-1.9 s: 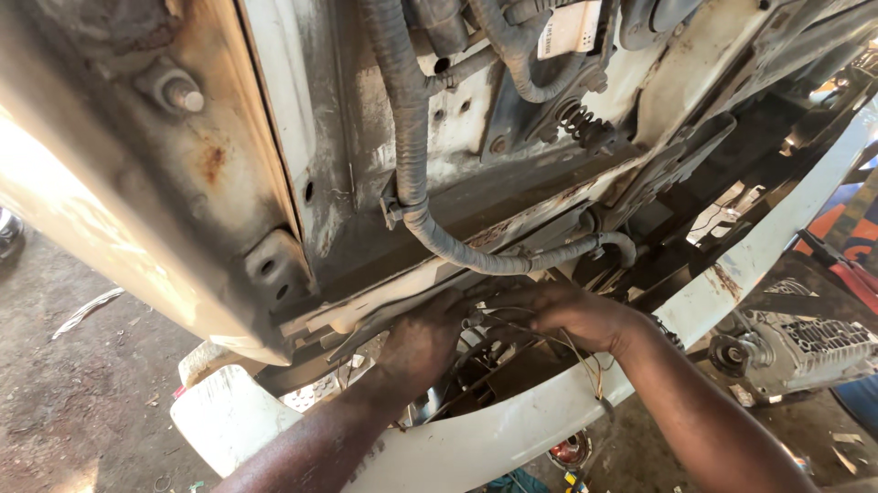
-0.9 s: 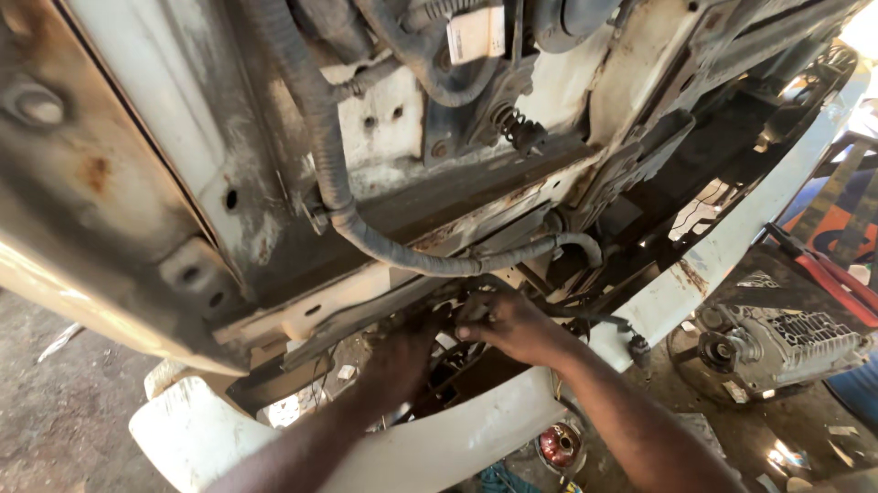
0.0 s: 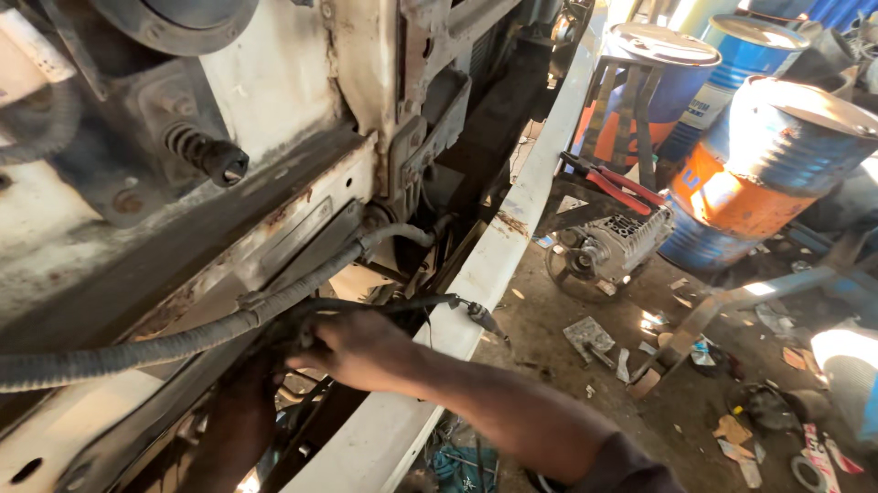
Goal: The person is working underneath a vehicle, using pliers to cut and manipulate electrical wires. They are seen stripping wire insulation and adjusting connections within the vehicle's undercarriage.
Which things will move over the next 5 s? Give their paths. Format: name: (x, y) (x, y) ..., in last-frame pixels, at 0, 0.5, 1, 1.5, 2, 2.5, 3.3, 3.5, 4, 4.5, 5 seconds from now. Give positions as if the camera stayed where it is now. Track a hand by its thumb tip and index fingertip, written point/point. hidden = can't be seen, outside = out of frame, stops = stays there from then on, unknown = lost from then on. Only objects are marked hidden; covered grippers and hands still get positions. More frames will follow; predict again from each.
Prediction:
red-handled pliers: (606, 181) (604, 181) (609, 182) (541, 306) (379, 367) (366, 369) (361, 352) (364, 352) (501, 380) outside outside
black wiring harness with grey connector: (398, 304) (382, 305) (386, 302) (390, 300) (358, 308) (354, 309) (334, 326) (341, 325) (358, 324) (389, 313) (382, 315)
left hand: (276, 371)/(280, 342) (285, 357)/(285, 344) (288, 350)/(290, 345) (299, 341)/(300, 327) (284, 343)/(287, 317) (285, 347)/(294, 327) (312, 361)/(311, 327) (312, 355)/(308, 332) (306, 352)/(303, 311) (301, 375)/(313, 359) (313, 369)/(306, 362)
right hand: (308, 355)/(314, 338) (587, 172)/(597, 120) (595, 192)/(609, 191) (546, 352)/(528, 325) (412, 424)/(404, 385) (392, 420)/(381, 386) (389, 371)/(370, 321) (394, 375)/(385, 314) (536, 443)/(539, 409) outside outside

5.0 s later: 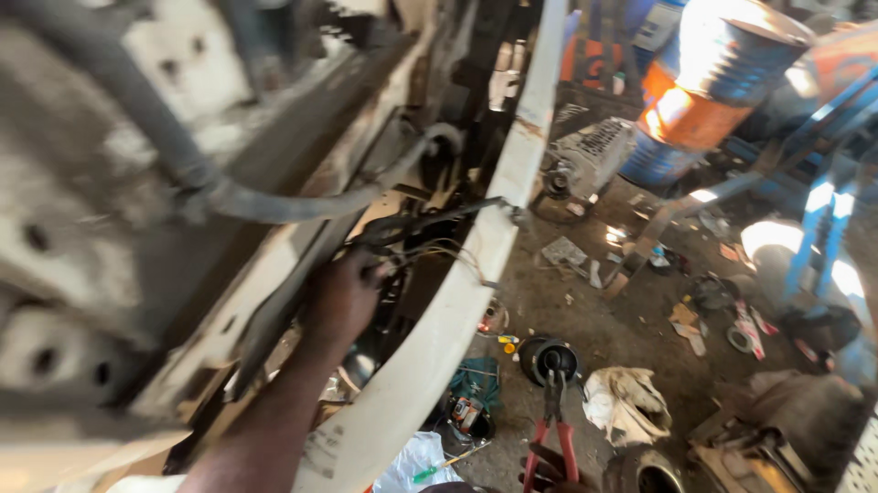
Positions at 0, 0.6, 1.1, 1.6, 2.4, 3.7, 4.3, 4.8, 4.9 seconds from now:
red-handled pliers: (553, 431) (609, 300) (614, 87) hidden hidden (630, 103) (630, 103) (625, 99) (610, 95)
black sheathed cable: hidden hidden hidden hidden hidden outside (343, 469) (238, 394) (292, 344)
black wiring harness with grey connector: (439, 216) (432, 223) (428, 226) (442, 217) (418, 242) (361, 234) (431, 227) stops
left hand: (385, 270)/(375, 267) (378, 293)/(379, 287) (364, 294)/(368, 268) (365, 277)/(375, 245) (399, 293)/(393, 285) (338, 451)/(322, 437) (351, 444)/(337, 421) (293, 386)/(289, 371) (337, 359)/(327, 357)
right hand: (528, 443)/(523, 422) (590, 327)/(598, 314) (585, 102)/(600, 73) unknown

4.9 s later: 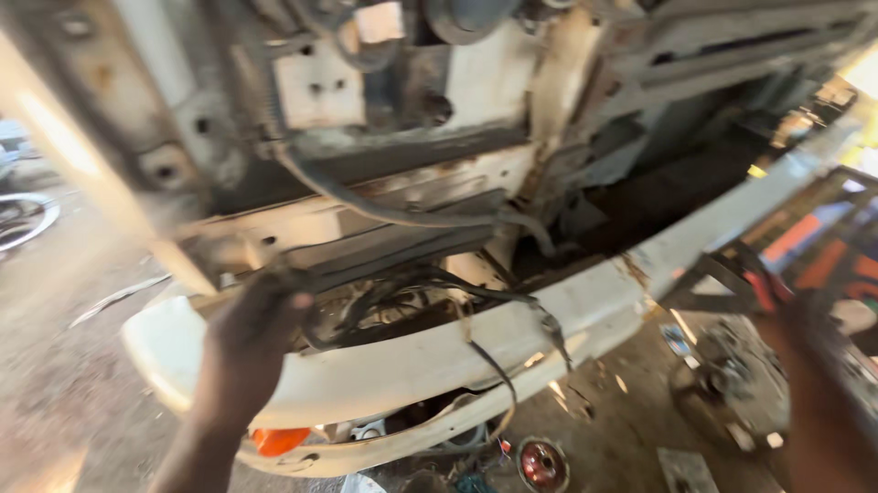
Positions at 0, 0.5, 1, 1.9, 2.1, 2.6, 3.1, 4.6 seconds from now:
red-handled pliers: (757, 281) (680, 384) (449, 444) (416, 474) (422, 475) outside outside (443, 464)
black sheathed cable: (281, 278) (336, 281) (401, 365) (365, 416) (371, 418) (387, 445) (437, 384) (398, 351)
left hand: (298, 309)/(298, 307) (347, 283)/(348, 282) (400, 380)/(403, 370) (357, 426)/(383, 415) (356, 428)/(384, 416) (371, 453)/(400, 438) (427, 387)/(433, 373) (378, 366)/(386, 348)
right hand: (736, 294)/(796, 273) (647, 378)/(651, 380) (439, 470)/(450, 437) outside/(415, 480) outside/(424, 478) outside outside outside/(440, 490)

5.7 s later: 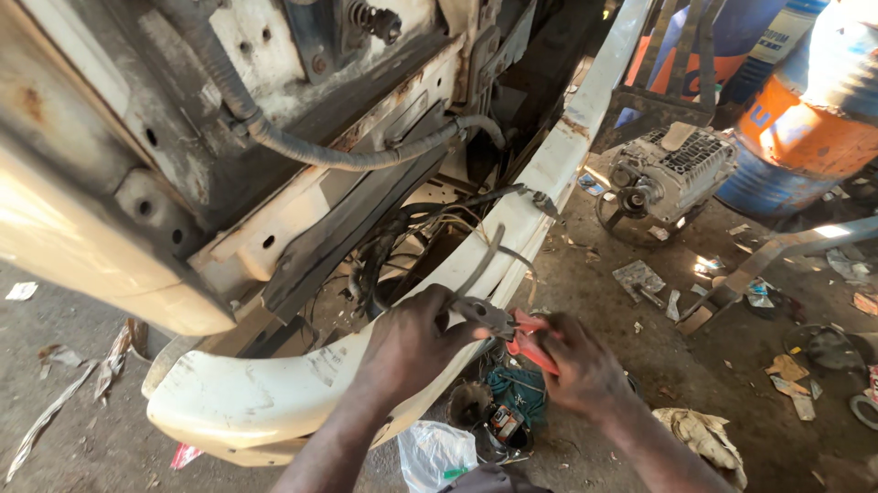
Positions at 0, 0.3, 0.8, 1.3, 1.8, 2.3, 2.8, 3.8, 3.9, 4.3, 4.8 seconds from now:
red-handled pliers: (520, 334) (504, 315) (552, 327) (474, 333) (481, 328) (497, 314) (490, 330) (529, 313) (519, 310) (509, 303) (504, 308)
black sheathed cable: (458, 294) (447, 286) (424, 281) (417, 281) (421, 287) (432, 291) (430, 295) (455, 334) (453, 334) (447, 346) (445, 331)
left hand: (477, 334)/(453, 313) (477, 302)/(441, 305) (415, 298)/(416, 278) (396, 291)/(418, 281) (404, 295)/(426, 288) (420, 299)/(435, 305) (426, 309)/(429, 294) (445, 345)/(449, 324) (443, 340)/(447, 321) (430, 342)/(431, 332) (438, 333)/(432, 321)
right hand: (538, 347)/(528, 335) (533, 353)/(530, 330) (541, 372)/(533, 330) (493, 365)/(479, 332) (506, 353)/(490, 323) (523, 335)/(506, 317) (514, 357)/(513, 341) (507, 364)/(502, 339) (488, 363)/(484, 351) (464, 346)/(458, 341) (469, 358)/(463, 343)

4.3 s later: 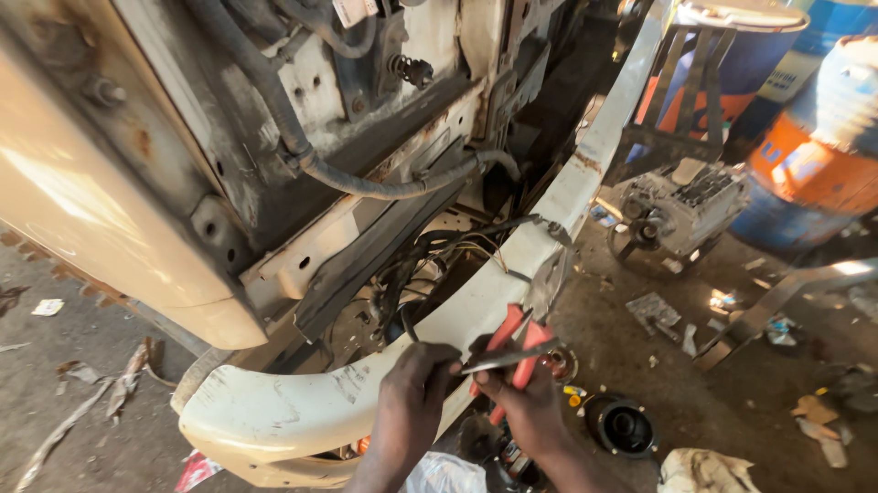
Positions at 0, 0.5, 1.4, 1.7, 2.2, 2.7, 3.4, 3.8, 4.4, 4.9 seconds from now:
red-handled pliers: (525, 329) (520, 333) (512, 386) (506, 390) (507, 389) (536, 348) (543, 395) (480, 359) (501, 353) (504, 354)
black sheathed cable: (465, 368) (462, 354) (429, 337) (432, 347) (432, 348) (449, 347) (382, 337) (388, 310) (417, 323) (415, 320)
left hand: (449, 364)/(450, 354) (456, 356)/(450, 344) (429, 354)/(425, 356) (430, 364)/(425, 363) (455, 385)/(417, 374) (449, 362)/(442, 347) (376, 334)/(373, 327) (383, 323)/(397, 315) (409, 334)/(425, 334) (404, 331)/(414, 326)
right hand: (481, 370)/(474, 365) (485, 382)/(479, 367) (533, 431)/(519, 380) (526, 429)/(514, 394) (532, 418)/(525, 397) (548, 402)/(538, 352) (528, 441)/(532, 396) (499, 403)/(482, 365) (532, 372)/(522, 360) (538, 393)/(507, 355)

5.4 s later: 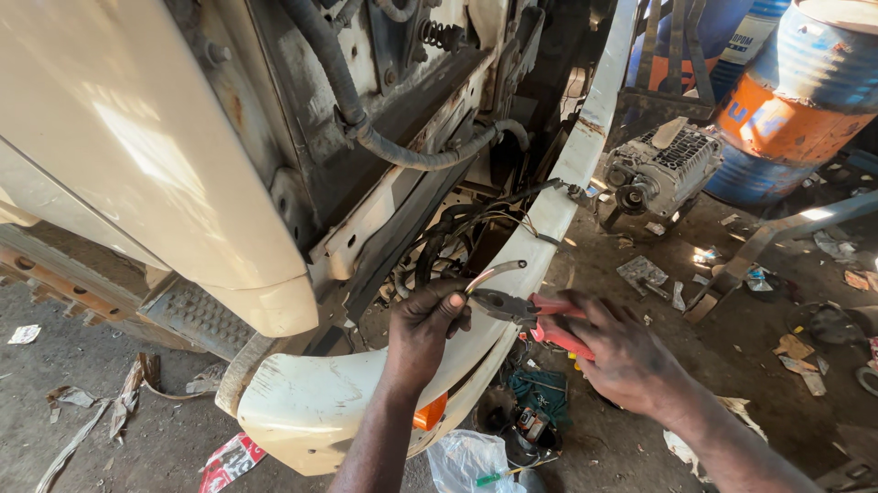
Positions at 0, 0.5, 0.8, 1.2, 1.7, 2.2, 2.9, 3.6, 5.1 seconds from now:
red-handled pliers: (539, 316) (542, 306) (567, 261) (697, 289) (628, 314) (617, 236) (586, 254) (611, 244) (619, 291)
black sheathed cable: (469, 288) (467, 285) (469, 307) (447, 333) (533, 327) (571, 297) (552, 301) (578, 297) (583, 281)
left hand: (462, 297)/(470, 288) (476, 298)/(474, 305) (498, 309)/(462, 319) (488, 315)/(469, 307) (551, 326)/(544, 313) (576, 306)/(566, 300) (561, 301)/(553, 302) (599, 313)/(597, 291) (602, 275)/(601, 272)
right hand: (576, 350)/(544, 318) (579, 325)/(582, 309) (593, 309)/(592, 286) (678, 316)/(669, 300) (621, 360)/(606, 323) (597, 285)/(592, 292) (565, 300)/(556, 292) (598, 281)/(589, 292) (637, 320)/(616, 288)

